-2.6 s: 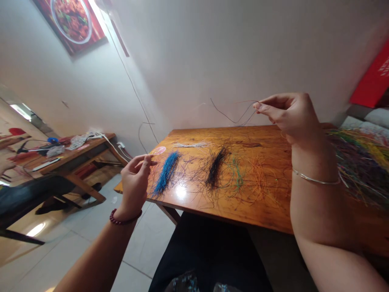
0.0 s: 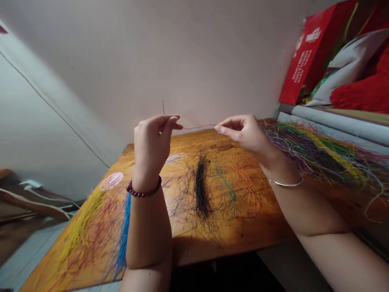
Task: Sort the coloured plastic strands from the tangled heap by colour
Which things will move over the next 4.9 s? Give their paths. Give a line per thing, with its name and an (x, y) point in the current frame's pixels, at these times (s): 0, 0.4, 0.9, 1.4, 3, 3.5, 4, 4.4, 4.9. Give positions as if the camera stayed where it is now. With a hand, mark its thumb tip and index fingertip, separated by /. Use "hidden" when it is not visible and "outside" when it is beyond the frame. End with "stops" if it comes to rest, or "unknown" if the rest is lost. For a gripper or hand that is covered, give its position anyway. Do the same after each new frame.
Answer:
dark purple plastic strand: (190, 128) (147, 139) hidden hidden hidden hidden hidden hidden hidden
orange plastic strand: (204, 116) (193, 97) (190, 106) (186, 113) (147, 105) (256, 178) (256, 180) hidden hidden
black-brown plastic strand: (217, 138) (223, 128) (219, 130) (217, 134) hidden hidden (300, 89) (265, 104) (269, 102)
left hand: (174, 117)/(179, 118) (137, 125)/(141, 130) unknown
right hand: (213, 130)/(215, 131) (226, 114)/(227, 117) (222, 118)/(222, 120) (219, 120)/(219, 121) unknown

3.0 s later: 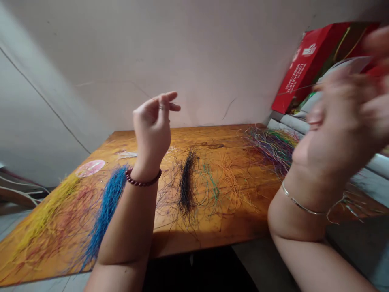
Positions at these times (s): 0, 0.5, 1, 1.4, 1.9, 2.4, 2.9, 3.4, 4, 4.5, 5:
orange plastic strand: (135, 86) (239, 177) (240, 180) hidden hidden hidden hidden hidden hidden hidden hidden
black-brown plastic strand: hidden hidden (289, 94) (256, 104) (260, 104) (241, 110) (228, 105) (222, 96) (211, 99) (210, 100) (195, 110)
left hand: (167, 95)/(178, 96) (247, 162)/(250, 172) (238, 167)/(240, 170) (202, 121)/(204, 119) (178, 110)/(180, 103) (212, 129)/(213, 126) (190, 113)/(194, 115) (174, 99)/(178, 106) (165, 94)/(179, 106) (166, 96)/(170, 106) (153, 86)/(156, 106)

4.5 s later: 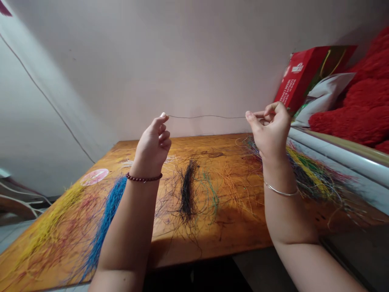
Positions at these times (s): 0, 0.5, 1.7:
black-brown plastic strand: (207, 115) (194, 125) (233, 140)
left hand: (169, 113)/(172, 121) (160, 110)/(162, 124) (187, 141)/(187, 142)
right hand: (247, 113)/(259, 112) (225, 130)/(235, 129) (234, 123)/(239, 125)

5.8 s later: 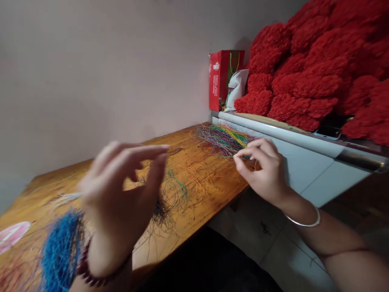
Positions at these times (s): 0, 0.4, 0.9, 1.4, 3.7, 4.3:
right hand: (238, 158)/(238, 157) (224, 173)/(224, 172) (229, 171)/(229, 171) (220, 180)/(220, 177) (189, 99)/(176, 106) (148, 163)/(161, 167)

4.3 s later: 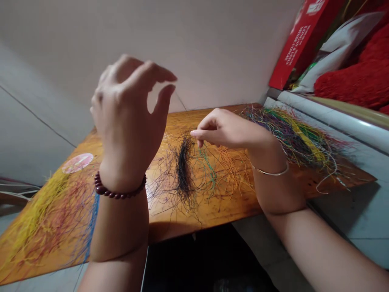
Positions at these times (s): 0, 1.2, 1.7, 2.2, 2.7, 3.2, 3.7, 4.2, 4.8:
small bunch of yellow plastic strands: hidden hidden hidden hidden (287, 116) (286, 111) (275, 90) (233, 115) (229, 101)
left hand: (167, 96)/(172, 84) (176, 102)/(166, 36) (183, 95)/(177, 44) (168, 83)/(188, 59) (149, 74)/(178, 58) unknown
right hand: (190, 137)/(201, 145) (232, 119)/(238, 116) (259, 113)/(265, 107) (263, 114)/(260, 117) (266, 109)/(263, 111) (296, 90)/(281, 98) (372, 18)/(333, 75) outside/(292, 81) outside/(270, 48)

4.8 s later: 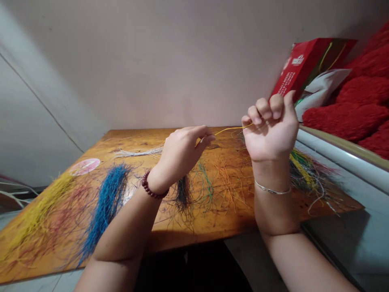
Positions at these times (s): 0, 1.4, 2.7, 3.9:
small bunch of yellow plastic strands: (226, 129) (205, 128) (208, 128) (222, 142)
left hand: (212, 137)/(210, 142) (208, 127)/(208, 133) (213, 129)/(208, 139) (214, 167)/(210, 171)
right hand: (306, 75)/(254, 100) (211, 118)/(207, 129) (209, 122)/(207, 124) (220, 112)/(221, 115)

